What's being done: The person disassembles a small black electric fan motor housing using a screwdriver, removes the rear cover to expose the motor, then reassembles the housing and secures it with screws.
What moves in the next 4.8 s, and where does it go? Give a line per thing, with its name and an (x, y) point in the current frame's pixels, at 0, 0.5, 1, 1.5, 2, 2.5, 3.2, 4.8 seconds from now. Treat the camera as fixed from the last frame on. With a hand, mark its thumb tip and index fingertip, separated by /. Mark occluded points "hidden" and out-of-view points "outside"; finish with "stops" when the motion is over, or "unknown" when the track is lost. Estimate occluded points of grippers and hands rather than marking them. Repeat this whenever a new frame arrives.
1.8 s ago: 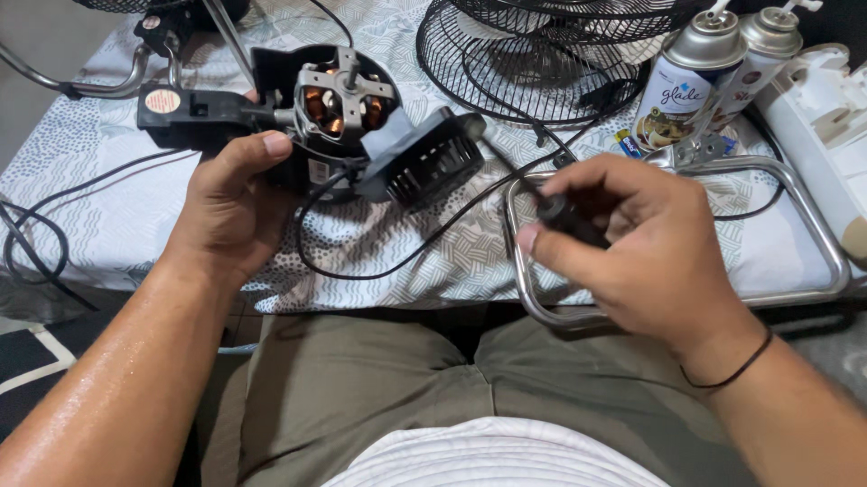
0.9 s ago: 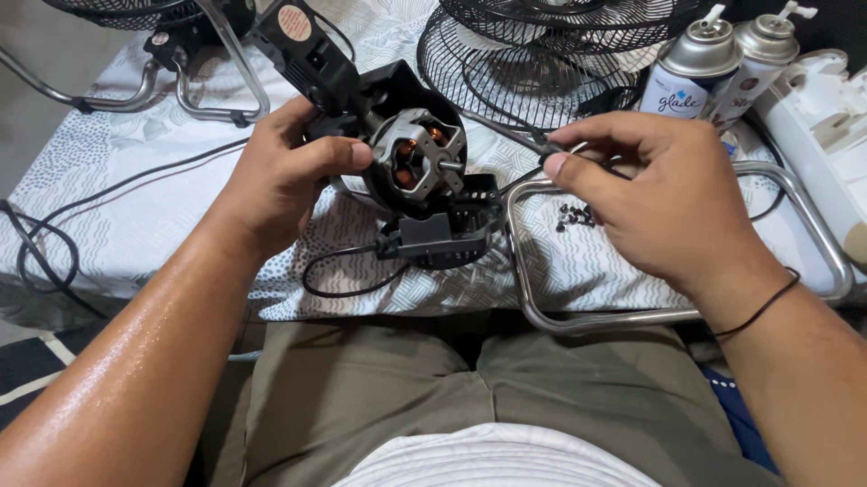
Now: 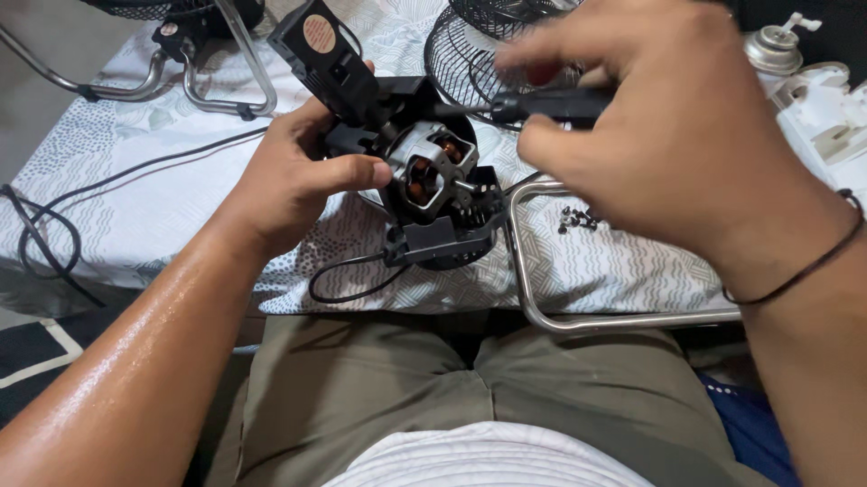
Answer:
black fan motor housing: (413, 156) (410, 154) (411, 149) (412, 143) (410, 138) (407, 136) (396, 128) (361, 114)
black-handled screwdriver: (518, 107) (468, 80) (499, 59) (467, 81) (458, 61) (448, 80) (546, 117) hidden
black vented motor cover: (447, 233) (443, 236) (439, 236) (434, 236) (432, 237) (435, 236) (442, 227) (441, 180)
left hand: (377, 172)/(391, 105) (367, 164)/(376, 74) (368, 156)/(379, 86) (357, 147)/(371, 63) (350, 134)/(375, 63) (351, 131)/(380, 63) (325, 120)/(362, 59) (296, 113)/(342, 88)
right hand: (537, 123)/(514, 67) (479, 56)/outside (505, 40)/outside (472, 61)/(524, 21) (469, 53)/(517, 26) (467, 68)/(514, 39) (559, 91)/(607, 75) unknown

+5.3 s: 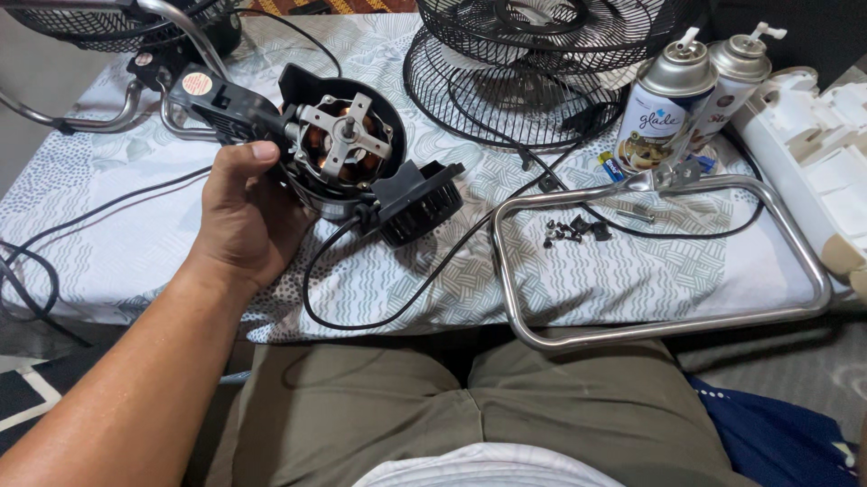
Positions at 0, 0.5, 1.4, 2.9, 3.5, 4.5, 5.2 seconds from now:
black fan motor housing: (339, 142) (340, 147) (369, 152) (346, 145) (347, 144) (308, 148) (334, 144)
black-handled screwdriver: hidden hidden hidden (384, 129) (385, 133) hidden (364, 156)
black vented motor cover: (417, 204) (421, 209) (438, 216) hidden hidden (479, 192) (463, 209)
left hand: (268, 145)/(314, 119) (272, 151)/(314, 122) (330, 158)/(324, 137) (336, 155)/(330, 146) (335, 158)/(331, 148) (324, 173)/(319, 145) (332, 176)/(326, 141)

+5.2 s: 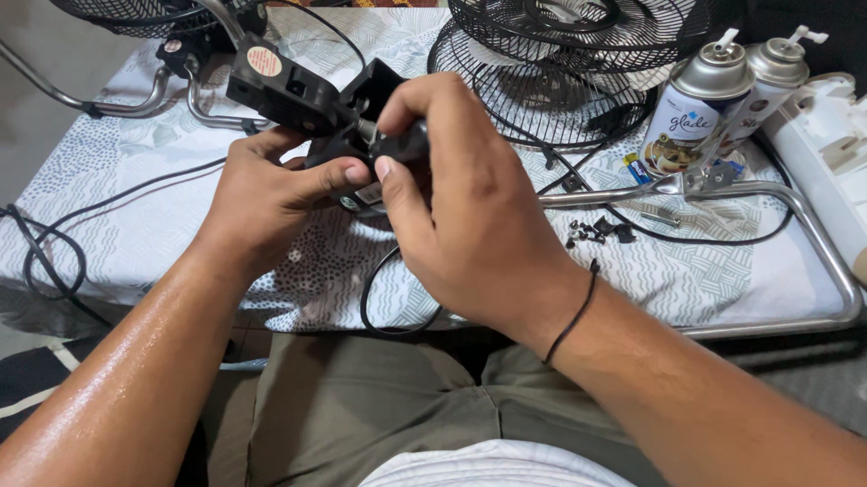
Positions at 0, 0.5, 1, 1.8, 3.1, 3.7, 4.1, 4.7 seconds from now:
black fan motor housing: (359, 133) (399, 143) (380, 148) (387, 149) (422, 157) (426, 179) (408, 208) (422, 151)
black-handled screwdriver: (397, 143) (586, 101) (440, 166) (607, 277) (530, 277) (521, 222) (492, 229) (542, 160)
black vented motor cover: (486, 202) (474, 214) (419, 247) (444, 250) hidden (462, 92) (393, 102) (375, 57)
left hand: (357, 165)/(351, 129) (361, 178)/(340, 118) (362, 197)/(348, 108) (274, 101)/(261, 100) (304, 110)/(333, 123) (297, 227)/(324, 163) (366, 311)/(362, 167) (431, 222)/(381, 88)
right hand: (383, 154)/(398, 116) (621, 69)/(689, 22) (424, 192)/(435, 143) (546, 169)/(529, 210) (433, 174)/(452, 183) (431, 268)/(462, 164) (448, 279)/(446, 146) (496, 190)/(520, 122)

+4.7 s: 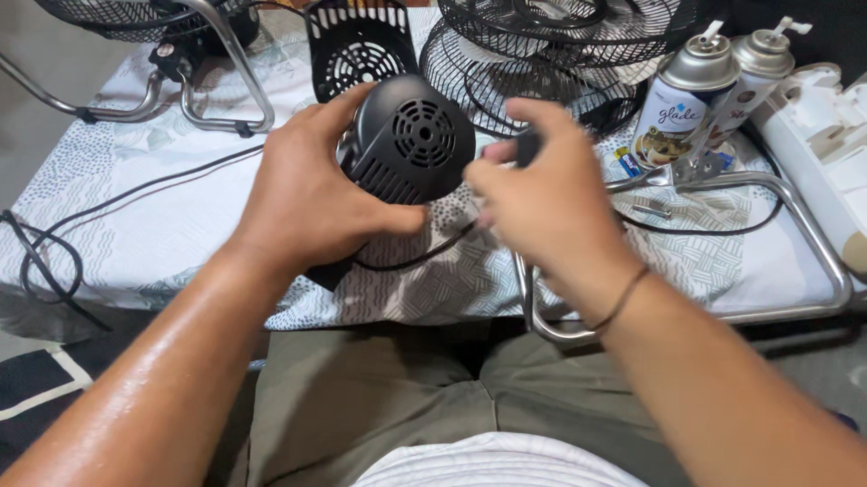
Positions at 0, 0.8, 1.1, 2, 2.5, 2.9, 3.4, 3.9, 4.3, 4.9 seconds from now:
black-handled screwdriver: (527, 152) (551, 114) (523, 110) (501, 73) (497, 69) (489, 79) (488, 69) (504, 73) (496, 70) (501, 77)
black vented motor cover: (360, 51) (348, 43) (347, 45) (339, 45) (343, 36) (341, 36) (341, 43) (346, 44) (337, 45) (349, 37)
left hand: (419, 214)/(367, 83) (426, 209)/(369, 75) (423, 211)/(370, 79) (417, 221)/(363, 88) (457, 179)/(414, 73) (453, 153)/(414, 67) (459, 143)/(415, 71) (459, 145)/(419, 69) (449, 146)/(404, 63) (451, 151)/(416, 68)
right hand: (482, 181)/(505, 115) (587, 85)/(604, 70) (536, 85)/(568, 70) (498, 76)/(509, 37) (470, 43)/outside (502, 76)/outside (512, 7)/outside (521, 41)/(555, 31) (550, 35)/(556, 36) (511, 45)/outside

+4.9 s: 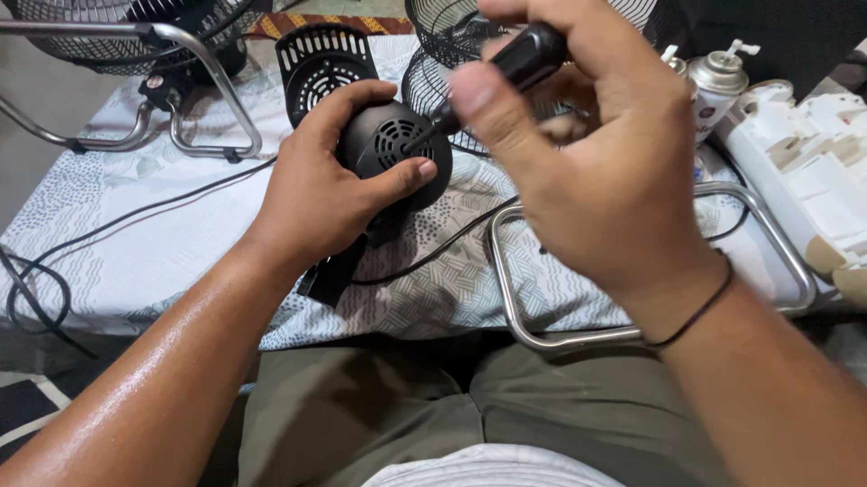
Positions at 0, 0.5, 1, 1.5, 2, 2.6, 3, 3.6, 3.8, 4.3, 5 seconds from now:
black fan motor housing: (396, 157) (408, 184) (407, 174) (405, 170) (408, 175) (407, 175) (404, 175) (404, 174) (404, 173) (408, 174) (382, 162)
black-handled screwdriver: (461, 106) (506, 167) (476, 197) (500, 176) (506, 188) (493, 196) (497, 181) (501, 171) (494, 170) (512, 179) (509, 228)
black vented motor cover: (327, 68) (373, 63) (368, 64) (364, 65) (367, 69) (363, 70) (364, 71) (364, 72) (365, 71) (368, 72) (352, 68)
left hand: (427, 171)/(392, 94) (435, 215)/(427, 122) (432, 226)/(424, 112) (436, 220)/(420, 116) (438, 215)/(425, 112) (441, 212)/(429, 112) (432, 199)/(426, 114) (428, 194)/(424, 114) (429, 190)/(425, 108) (430, 195)/(428, 115) (368, 103)/(365, 133)
right hand: (466, 79)/(491, 32) (512, 106)/(527, 157) (522, 249)/(470, 212) (510, 201)/(484, 134) (495, 197)/(505, 136) (511, 173)/(517, 120) (490, 203)/(480, 114) (507, 189)/(503, 78) (504, 135)/(517, 94) (520, 196)/(514, 77) (477, 178)/(468, 194)

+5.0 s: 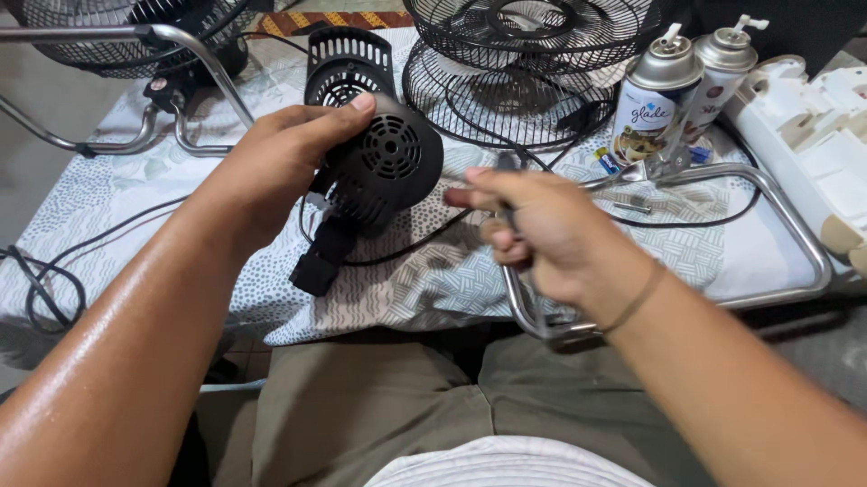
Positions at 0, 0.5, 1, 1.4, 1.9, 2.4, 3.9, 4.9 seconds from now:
black fan motor housing: (382, 160) (368, 148) (362, 152) (364, 165) (362, 164) (365, 165) (376, 170) (388, 154)
black-handled screwdriver: (512, 223) (486, 229) (483, 233) (484, 246) (485, 247) (487, 251) (490, 251) (507, 213)
black vented motor cover: (348, 65) (348, 62) (344, 65) (346, 72) (348, 71) (350, 73) (353, 73) (323, 67)
left hand: (363, 101)/(365, 131) (340, 82)/(360, 129) (328, 91)/(362, 121) (335, 123)/(347, 154) (334, 122)/(358, 141) (360, 135)/(375, 161) (329, 98)/(395, 146) (359, 146)/(372, 127)
right hand: (478, 173)/(469, 190) (426, 154)/(430, 177) (418, 157)/(428, 178) (418, 182)/(425, 196) (420, 175)/(430, 204) (425, 180)/(435, 206) (432, 185)/(449, 208) (453, 141)/(456, 159)

